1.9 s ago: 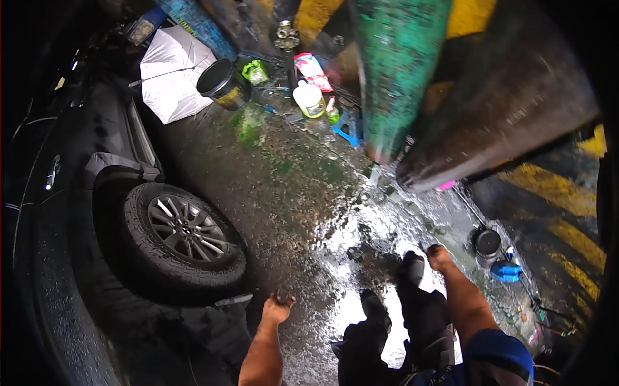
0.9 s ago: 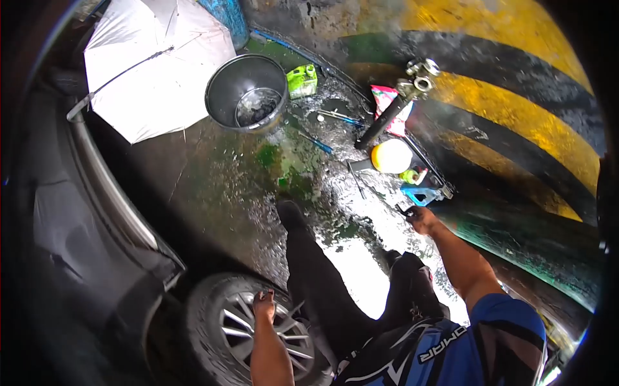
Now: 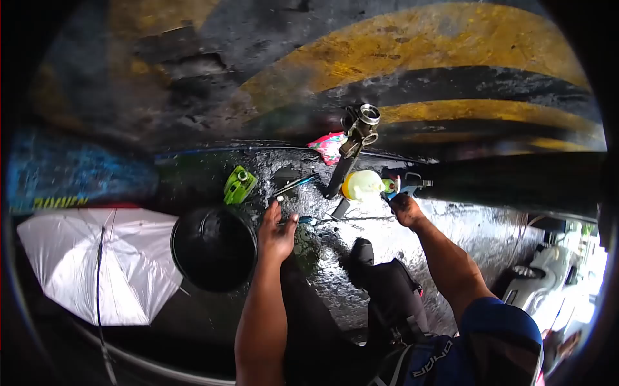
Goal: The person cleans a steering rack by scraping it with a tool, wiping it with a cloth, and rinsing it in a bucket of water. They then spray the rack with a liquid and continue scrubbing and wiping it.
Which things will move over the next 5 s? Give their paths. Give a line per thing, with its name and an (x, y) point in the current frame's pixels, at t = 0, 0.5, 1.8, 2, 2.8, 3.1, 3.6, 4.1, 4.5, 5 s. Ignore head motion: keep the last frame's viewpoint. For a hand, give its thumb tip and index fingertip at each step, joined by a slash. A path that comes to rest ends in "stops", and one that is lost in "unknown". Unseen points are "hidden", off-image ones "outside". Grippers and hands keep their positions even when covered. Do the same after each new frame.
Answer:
metal steering rack: (352, 147) (351, 151) (344, 153) (344, 153) (341, 152) (339, 151) stops
flat metal scraper: (387, 199) (365, 208) (372, 172) (375, 172) (366, 171) (370, 175) (363, 177) (362, 173) (364, 180) (366, 178)
left hand: (300, 215)/(275, 203) (391, 128)/(366, 106) (397, 158)/(387, 143) (398, 154)/(385, 139) (396, 152)/(381, 141) (391, 151)/(379, 139) (385, 145)/(373, 130) (390, 145)/(378, 133) (392, 148)/(379, 134) (391, 145)/(374, 131)
right hand: (390, 203)/(392, 207) (367, 210)/(368, 208) (375, 176)/(374, 177) (377, 176)/(378, 176) (369, 171)/(369, 171) (372, 180)/(372, 180) (365, 182)/(364, 182) (364, 180)/(362, 181) (369, 184)/(367, 184) (369, 181)/(368, 182)

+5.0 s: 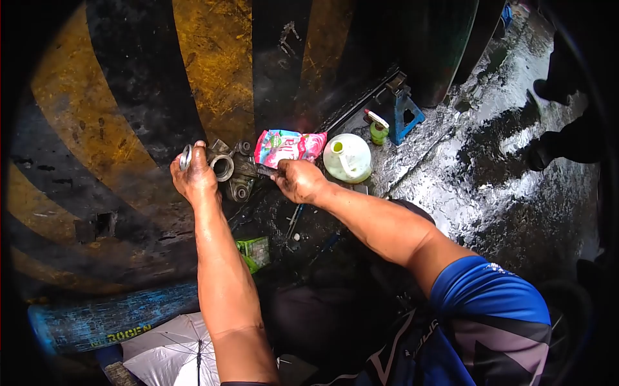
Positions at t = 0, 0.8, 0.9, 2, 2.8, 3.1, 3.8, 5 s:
metal steering rack: (239, 170) (241, 171) (240, 169) (239, 172) (239, 190) (241, 168) (234, 182) (251, 175)
flat metal scraper: (267, 173) (268, 172) (253, 172) (251, 180) hidden hidden hidden (267, 167)
left hand: (200, 138)/(189, 146) (201, 139)/(186, 148) (203, 137)/(187, 148) (207, 139)/(189, 149) (211, 150)/(194, 164) (209, 136)/(191, 147) (201, 149)/(184, 152) (215, 131)/(193, 133)
right hand: (273, 172)/(279, 172) (268, 173)/(277, 170) (265, 174)/(270, 170) (263, 180)/(271, 179) (268, 195)/(267, 201) (261, 167)/(262, 167) (257, 193)/(263, 190) (288, 174)/(288, 168)

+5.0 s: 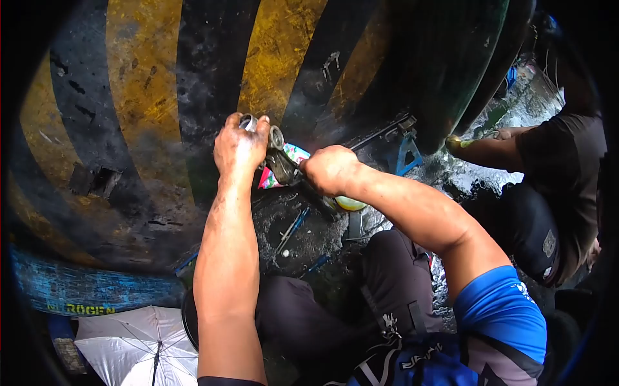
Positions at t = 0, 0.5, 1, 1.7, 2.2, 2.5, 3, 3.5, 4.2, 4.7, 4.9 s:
metal steering rack: (283, 168) (279, 157) (278, 160) (268, 166) (264, 166) (262, 165) (266, 162) (278, 161) (273, 163) stops
flat metal scraper: (298, 166) (291, 168) (284, 169) (291, 183) (275, 167) (282, 173) (285, 173) (287, 176) stops
left hand: (266, 118)/(239, 116) (273, 115)/(246, 109) (265, 114)/(237, 113) (244, 120)/(215, 127) (243, 124)/(216, 130) (241, 124)/(214, 127) (245, 119)/(221, 125) (260, 113)/(234, 116) (254, 121)/(224, 123) (251, 120)/(223, 123) (254, 122)/(228, 120)
right hand: (317, 176)/(315, 172) (309, 172)/(307, 166) (305, 178)/(305, 170) (292, 183)/(294, 187) (282, 174)/(287, 181) (293, 177)/(297, 179) (294, 180)/(296, 183) (301, 177)/(302, 175) (301, 180)/(304, 183) stops

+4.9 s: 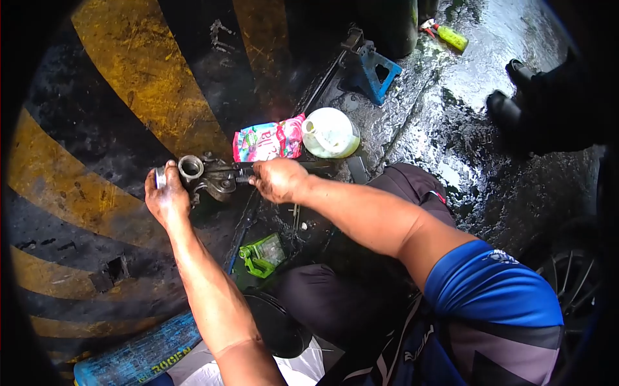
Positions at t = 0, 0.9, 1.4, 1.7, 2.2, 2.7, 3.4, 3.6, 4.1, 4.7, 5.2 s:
metal steering rack: (219, 178) (218, 179) (217, 183) (218, 184) (220, 185) (220, 190) (222, 200) (221, 201) (219, 200) (219, 197) (221, 195)
flat metal scraper: (244, 179) (239, 177) (230, 177) (234, 170) (236, 171) (203, 166) (202, 169) (190, 169) (183, 190) (197, 176) (200, 171)
left hand: (170, 159)/(156, 169) (173, 169)/(161, 167) (178, 179)/(163, 168) (178, 179)/(164, 170) (182, 184)/(165, 173) (188, 186)/(169, 170) (168, 189)/(168, 176) (167, 180)/(171, 173) (168, 183)/(171, 174) (168, 178)/(172, 169) (170, 174)/(173, 165)
right hand: (255, 180)/(263, 178) (249, 178)/(258, 174) (238, 178)/(248, 175) (241, 171)/(248, 167) (247, 170)/(251, 165) (219, 164)/(227, 156) (208, 167)/(214, 155) (197, 163)/(199, 152) (191, 178)/(195, 160) (200, 173)/(206, 152) (197, 170)/(206, 148)

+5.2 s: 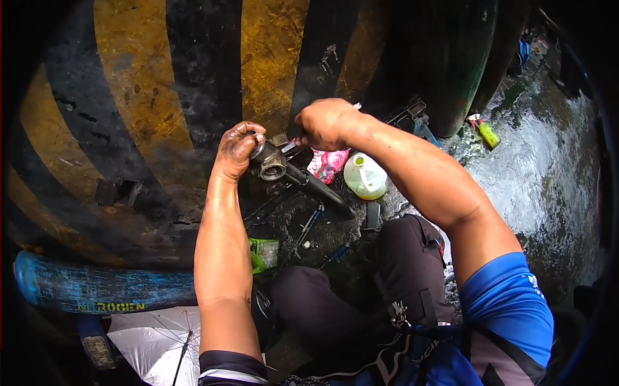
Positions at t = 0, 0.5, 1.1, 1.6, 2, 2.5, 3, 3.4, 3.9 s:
metal steering rack: (292, 173) (294, 171) (284, 162) (293, 171) (283, 178) (289, 175) (288, 174) (292, 179) (297, 182)
flat metal scraper: (291, 146) (277, 139) (286, 146) (320, 158) (320, 140) (292, 136) (303, 129) (295, 160) (285, 155)
left hand: (262, 134)/(266, 129) (258, 132)/(263, 128) (258, 127)/(258, 124) (257, 143)/(256, 130) (256, 137)/(240, 123) (258, 139)/(253, 111) (259, 141)/(258, 117) (261, 143)/(259, 120) (264, 151)/(264, 123)
right hand: (292, 143)/(304, 133) (293, 139)/(302, 132) (291, 144)/(296, 152) (327, 153)/(329, 151) (323, 138)/(330, 133) (294, 141)/(305, 129) (300, 138)/(308, 125) (302, 152)/(311, 139) (291, 153)/(298, 140)

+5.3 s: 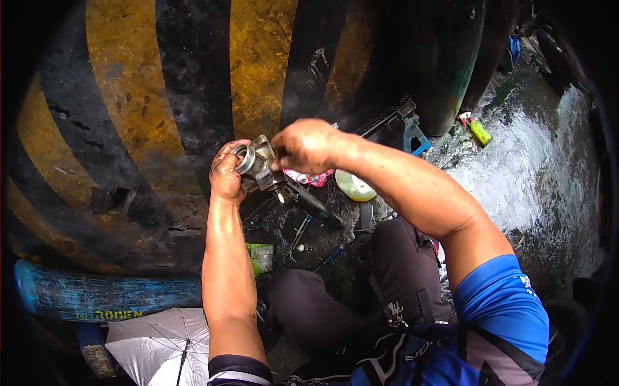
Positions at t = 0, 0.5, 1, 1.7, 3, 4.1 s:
metal steering rack: (277, 181) (277, 182) (276, 185) (273, 181) (288, 173) (275, 179)
flat metal scraper: (270, 169) (282, 172) (272, 172) (271, 153) (296, 144) (277, 148)
left hand: (238, 155)/(249, 138) (234, 154)/(246, 139) (233, 157)/(245, 143) (233, 155)/(244, 140) (247, 141)/(262, 131) (232, 152)/(244, 138)
right hand: (281, 160)/(290, 147) (295, 171)/(306, 165) (281, 161)/(292, 153) (281, 154)/(289, 145) (301, 146)/(310, 135) (285, 148)/(295, 147)

